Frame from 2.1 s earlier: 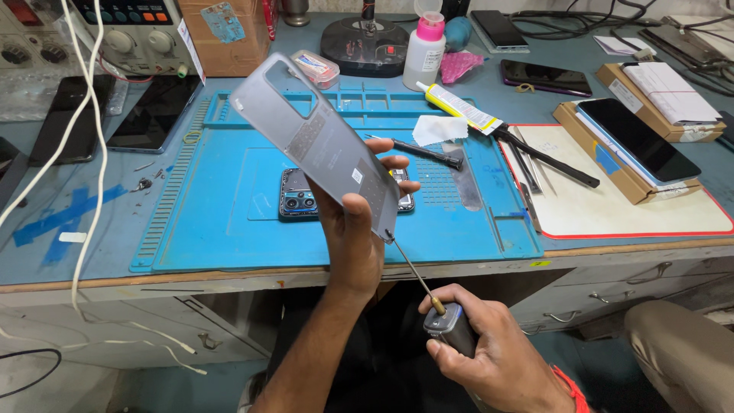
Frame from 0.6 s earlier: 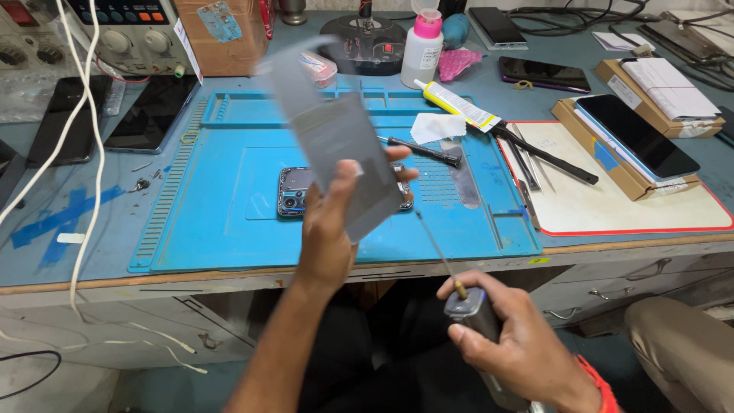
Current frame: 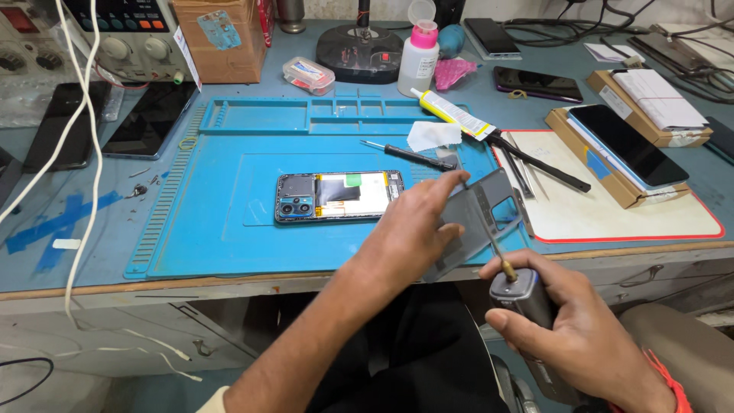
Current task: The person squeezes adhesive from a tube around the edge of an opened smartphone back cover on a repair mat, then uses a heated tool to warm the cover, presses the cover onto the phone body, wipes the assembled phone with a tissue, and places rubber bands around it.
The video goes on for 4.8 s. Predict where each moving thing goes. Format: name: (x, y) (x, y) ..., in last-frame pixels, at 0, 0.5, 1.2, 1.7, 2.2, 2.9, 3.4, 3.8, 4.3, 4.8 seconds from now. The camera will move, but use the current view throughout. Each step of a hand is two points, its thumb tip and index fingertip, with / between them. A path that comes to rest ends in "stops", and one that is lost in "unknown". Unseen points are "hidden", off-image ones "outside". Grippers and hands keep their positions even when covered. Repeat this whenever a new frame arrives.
smartphone back cover: (473, 224) (437, 228) stops
grey electric tool with thin metal rod: (525, 307) (518, 253) (508, 255) (512, 271) (454, 234) (125, 244) (192, 185) (201, 171) (214, 161) (41, 105)
left hand: (462, 232)/(463, 176) (420, 229)/(419, 205) (370, 281)/(345, 281) (368, 312)/(337, 307) (323, 180)/(342, 178) (331, 199)/(343, 187) (320, 220)/(345, 219) (336, 223)/(363, 219) (341, 225)/(370, 224) (243, 140)/(260, 114)
right hand: (494, 318)/(493, 277) (479, 291)/(485, 239) (497, 312)/(474, 243) (510, 335)/(480, 264) (424, 279)/(414, 243) (378, 198)/(361, 169) (382, 240)/(401, 251) (402, 244)/(427, 256) (424, 260)/(450, 278) (473, 278)/(482, 276)

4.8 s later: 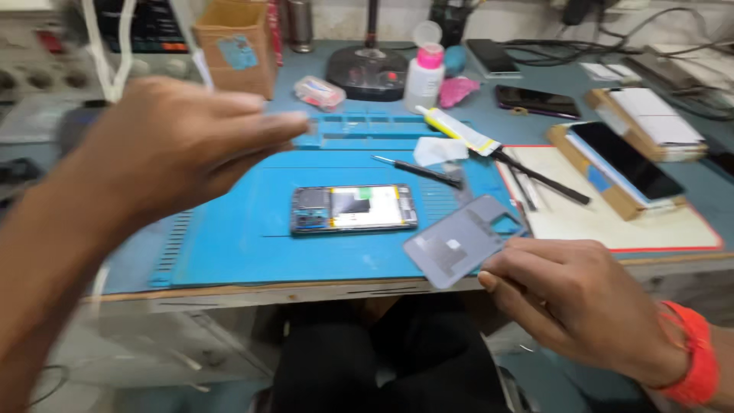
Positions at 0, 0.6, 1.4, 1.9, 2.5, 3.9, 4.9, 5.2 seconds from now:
smartphone back cover: (464, 241) (464, 241) (464, 241) (464, 241) (445, 239) (351, 163) (329, 202) (330, 201)
grey electric tool with thin metal rod: (92, 126) (290, 145) stops
left hand: (270, 157)/(286, 134) (388, 133)/(394, 126) (330, 200)/(332, 187) (151, 189)/(159, 182) (209, 176)/(213, 169) (307, 157)/(313, 155) (284, 236)/(292, 190) (289, 241)/(293, 188)
right hand: (483, 286)/(491, 285) (410, 232)/(389, 213) (342, 192)/(336, 201) (442, 195)/(432, 187) (453, 286)/(428, 236) (427, 210)/(403, 159) (388, 241)/(362, 199) (388, 239)/(364, 198)

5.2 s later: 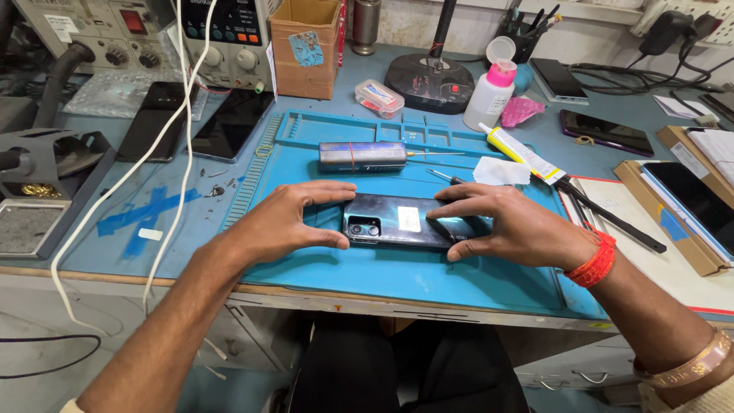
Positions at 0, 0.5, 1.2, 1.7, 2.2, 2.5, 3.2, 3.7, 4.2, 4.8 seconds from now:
smartphone back cover: (413, 221) (413, 215) (499, 102) (426, 188) (411, 216) stops
left hand: (345, 250)/(354, 194) (346, 234)/(355, 192) (344, 165)/(350, 145) (351, 207)/(353, 161) (340, 240)/(340, 214) (343, 240)/(343, 214) (343, 240)/(344, 223) (343, 244)/(343, 230) (341, 244)/(344, 237) (343, 246)/(343, 240)
right hand: (451, 263)/(427, 215) (457, 248)/(436, 205) (577, 124)/(486, 140) (468, 229)/(455, 181) (448, 253)/(427, 210) (447, 256)/(428, 213) (449, 259)/(430, 217) (450, 261)/(431, 219) stops

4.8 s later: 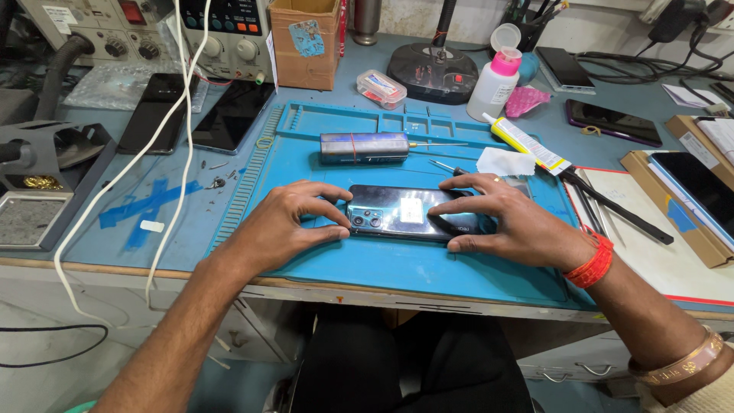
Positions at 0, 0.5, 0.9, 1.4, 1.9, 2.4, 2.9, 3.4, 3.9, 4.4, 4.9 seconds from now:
white tissue: (505, 163) (505, 163) (505, 163) (505, 163) (505, 163) (505, 163) (505, 163) (503, 150) (532, 37) (518, 50) (512, 51)
left hand: (344, 237)/(345, 232) (355, 231)/(357, 209) (354, 234)/(358, 200) (362, 224)/(368, 196) (363, 231)/(377, 202) (379, 231)/(396, 220) (435, 237)/(436, 222) (430, 202)/(434, 184) (398, 190)/(407, 175) (408, 196)/(414, 181) (408, 192)/(415, 180)
right hand: (451, 255)/(431, 216) (417, 260)/(397, 222) (404, 260)/(390, 228) (399, 267)/(391, 232) (391, 274)/(395, 235) (480, 241)/(443, 226) (514, 201)/(499, 174) (504, 150)/(516, 148) (531, 43)/(538, 29) (522, 47)/(509, 43) (522, 51)/(502, 47)

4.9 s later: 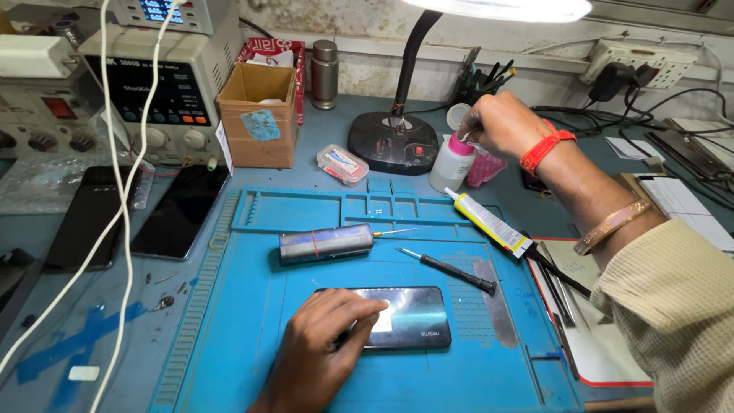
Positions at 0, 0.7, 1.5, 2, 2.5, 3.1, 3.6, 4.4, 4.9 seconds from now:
white tissue: (468, 138) (487, 184) (414, 288) (327, 289) (303, 321) (338, 332) (321, 347) (345, 365) (338, 359)
left hand: (374, 320)/(380, 307) (393, 347)/(408, 319) (443, 403)/(431, 341) (440, 408)/(432, 342) (435, 407)/(425, 342) outside/(426, 343) outside/(425, 351) (297, 331)/(323, 311) (313, 334)/(333, 322)
right hand: (477, 137)/(458, 132) (500, 176)/(486, 165) (415, 291)/(409, 286) (329, 291)/(322, 286) (312, 324)/(308, 325) (347, 339)/(338, 334) (330, 352)/(327, 351) (361, 373)/(344, 365) (355, 369)/(337, 358)

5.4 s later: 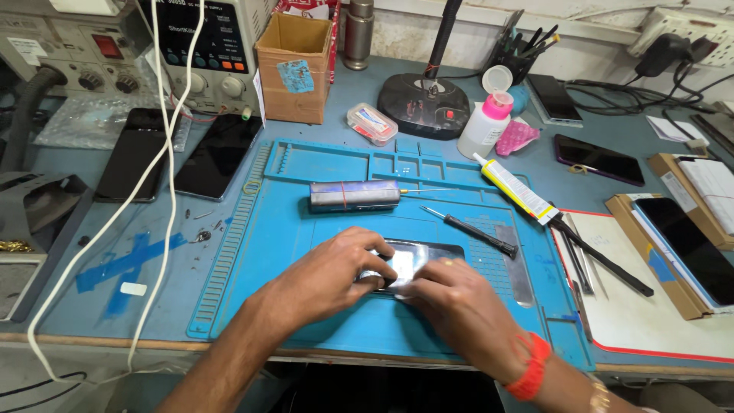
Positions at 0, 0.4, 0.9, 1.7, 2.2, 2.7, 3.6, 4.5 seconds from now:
white tissue: (401, 295) (443, 296) (476, 288) (467, 252) (452, 292) (427, 256) (349, 238) (350, 233)
left hand: (377, 288)/(393, 279) (375, 290)/(395, 282) (419, 317)/(438, 283) (419, 330)/(435, 282) (381, 296)/(384, 275) (364, 293)/(364, 273) (359, 292)/(345, 246) (361, 288)/(341, 253)
right hand: (414, 305)/(405, 297) (452, 308)/(442, 299) (469, 281)/(473, 274) (462, 249)/(461, 241) (460, 295)/(450, 287) (427, 264)/(422, 256) (361, 242)/(358, 235) (353, 237)/(354, 229)

